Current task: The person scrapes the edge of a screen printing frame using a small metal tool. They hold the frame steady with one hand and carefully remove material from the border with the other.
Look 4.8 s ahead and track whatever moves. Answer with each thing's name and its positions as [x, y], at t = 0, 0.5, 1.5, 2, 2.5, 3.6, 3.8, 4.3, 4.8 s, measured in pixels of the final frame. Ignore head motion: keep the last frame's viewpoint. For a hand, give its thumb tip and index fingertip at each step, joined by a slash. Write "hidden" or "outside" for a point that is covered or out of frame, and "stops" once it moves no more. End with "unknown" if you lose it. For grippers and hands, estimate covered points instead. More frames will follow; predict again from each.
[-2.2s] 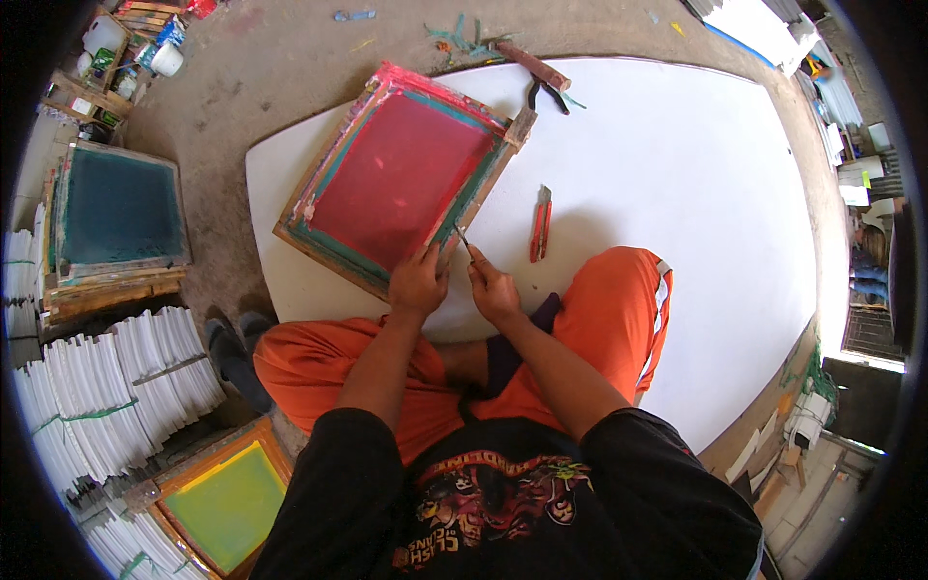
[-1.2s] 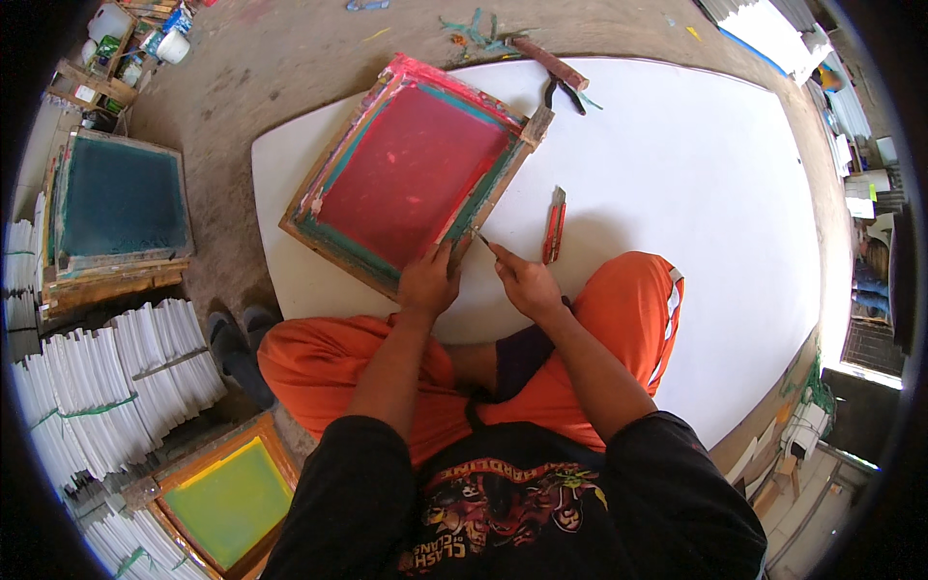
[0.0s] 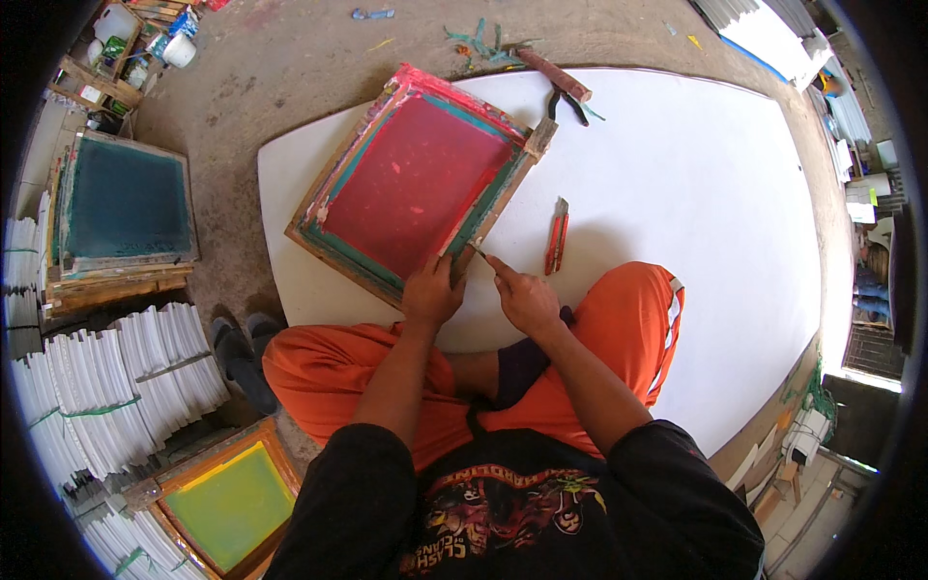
screwdriver with red and black handle: [492, 264] [491, 263] [485, 268] [491, 271] [490, 275] [483, 270] [483, 273] [483, 275] [491, 295]
right hand: [499, 280]/[492, 257] [503, 284]/[490, 255] [483, 281]/[480, 260] [489, 278]/[483, 261] [494, 287]/[488, 263] [493, 294]/[488, 268] [481, 285]/[477, 252] [482, 289]/[479, 258] [488, 279]/[479, 266]

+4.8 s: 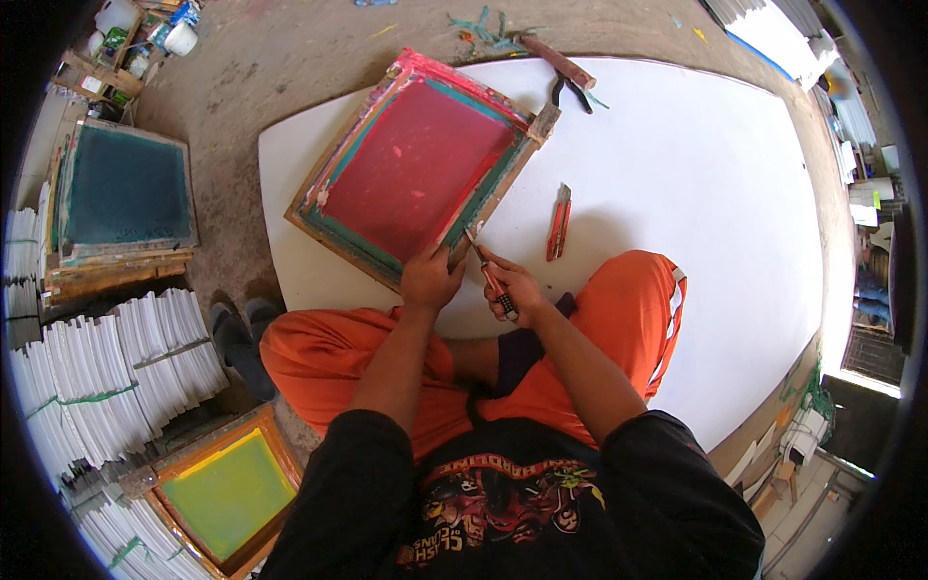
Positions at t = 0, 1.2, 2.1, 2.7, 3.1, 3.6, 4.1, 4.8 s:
screwdriver with red and black handle: [492, 280] [508, 246] [504, 248] [503, 249] [504, 249] [513, 255] [503, 253] [503, 252]
left hand: [462, 262]/[448, 249] [477, 266]/[459, 245] [480, 266]/[463, 235] [479, 266]/[464, 238] [478, 271]/[462, 241] stops
right hand: [489, 264]/[480, 251] [512, 261]/[505, 238] [512, 266]/[504, 240] [506, 265]/[499, 234] [508, 266]/[499, 239] [512, 265]/[503, 241] [509, 270]/[499, 245] [520, 275]/[503, 243]

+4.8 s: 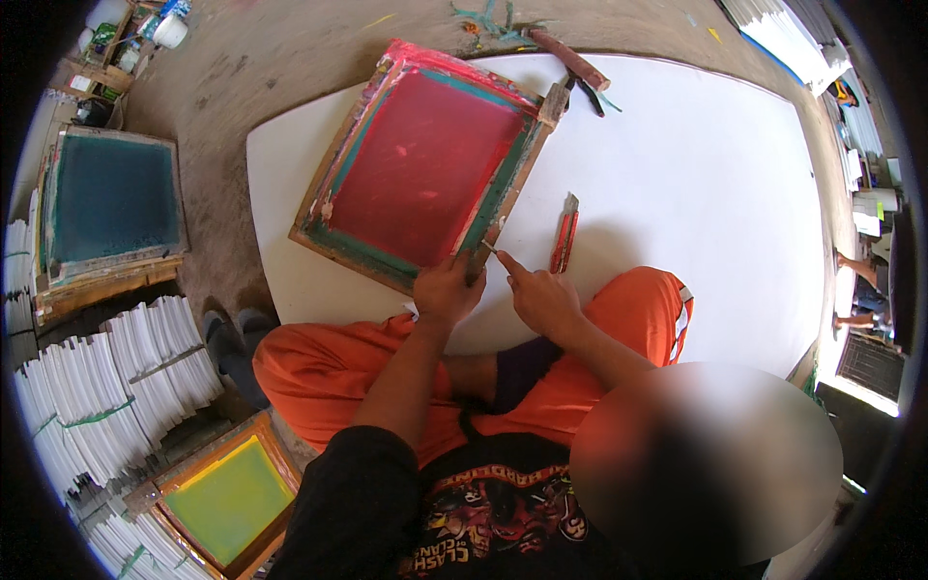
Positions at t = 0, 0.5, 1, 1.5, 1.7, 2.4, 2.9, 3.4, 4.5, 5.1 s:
screwdriver with red and black handle: [505, 261] [503, 261] [502, 263] [508, 280] [510, 262] [505, 265] [502, 264] [501, 265] [498, 263] [507, 266]
right hand: [522, 287]/[504, 251] [509, 276]/[496, 248] [503, 278]/[493, 251] [505, 268]/[493, 252] [511, 273]/[502, 249] [509, 280]/[501, 255] [509, 284]/[498, 258] [502, 280]/[493, 249] stops

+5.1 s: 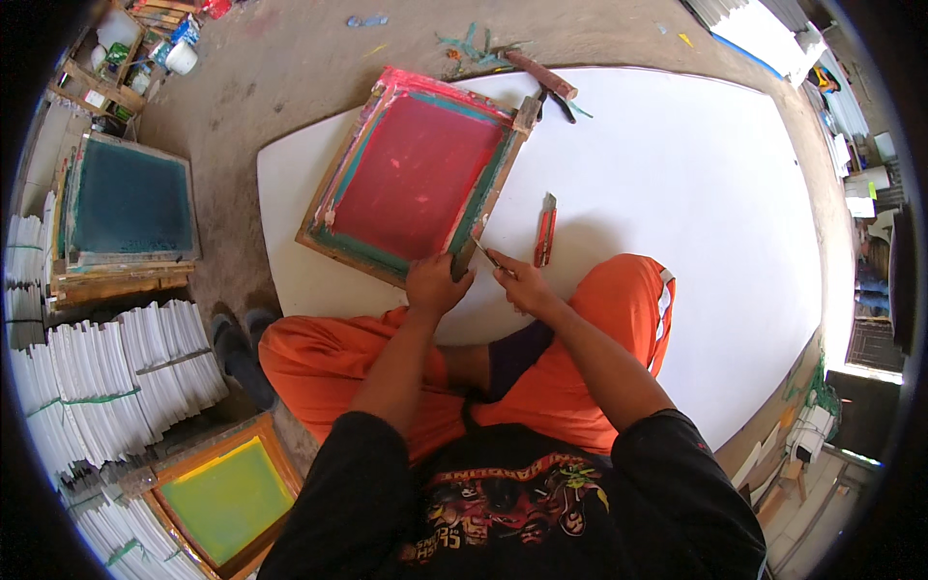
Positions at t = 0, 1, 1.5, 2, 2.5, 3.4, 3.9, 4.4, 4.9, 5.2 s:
screwdriver with red and black handle: [496, 264] [499, 250] [501, 244] [501, 244] [500, 242] [500, 248] [502, 248] [500, 250] [499, 250] [488, 267]
left hand: [472, 272]/[451, 267] [472, 248]/[450, 245] [485, 262]/[462, 250] [483, 262]/[463, 253] [481, 262]/[464, 260] [479, 264]/[462, 263] [482, 263]/[464, 263] [481, 264]/[462, 262] [482, 265]/[463, 257] [462, 281]/[446, 276]
right hand: [496, 273]/[492, 254] [504, 266]/[497, 241] [509, 262]/[501, 237] [512, 261]/[498, 236] [511, 259]/[498, 235] [506, 265]/[498, 235] [506, 258]/[497, 238] [508, 262]/[499, 239] [508, 265]/[497, 242] [498, 281]/[487, 259]

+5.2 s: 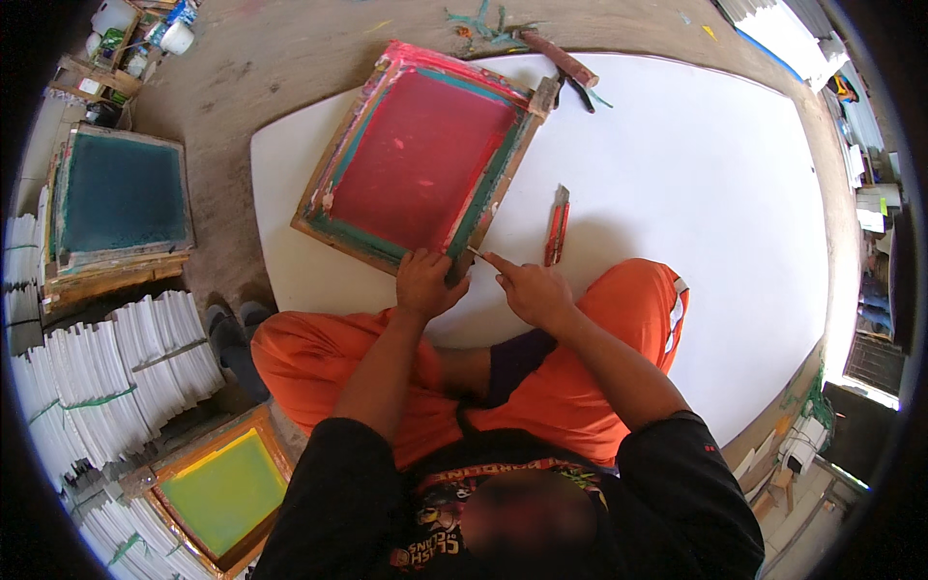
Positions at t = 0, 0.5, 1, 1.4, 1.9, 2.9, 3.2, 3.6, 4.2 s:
left hand: [465, 275]/[448, 270] [407, 235]/[381, 228] [407, 235]/[385, 226] [412, 242]/[393, 230] [407, 239]/[390, 228] [415, 236]/[393, 227] [466, 283]/[442, 268] [472, 265]/[450, 253] [390, 216]/[364, 212]

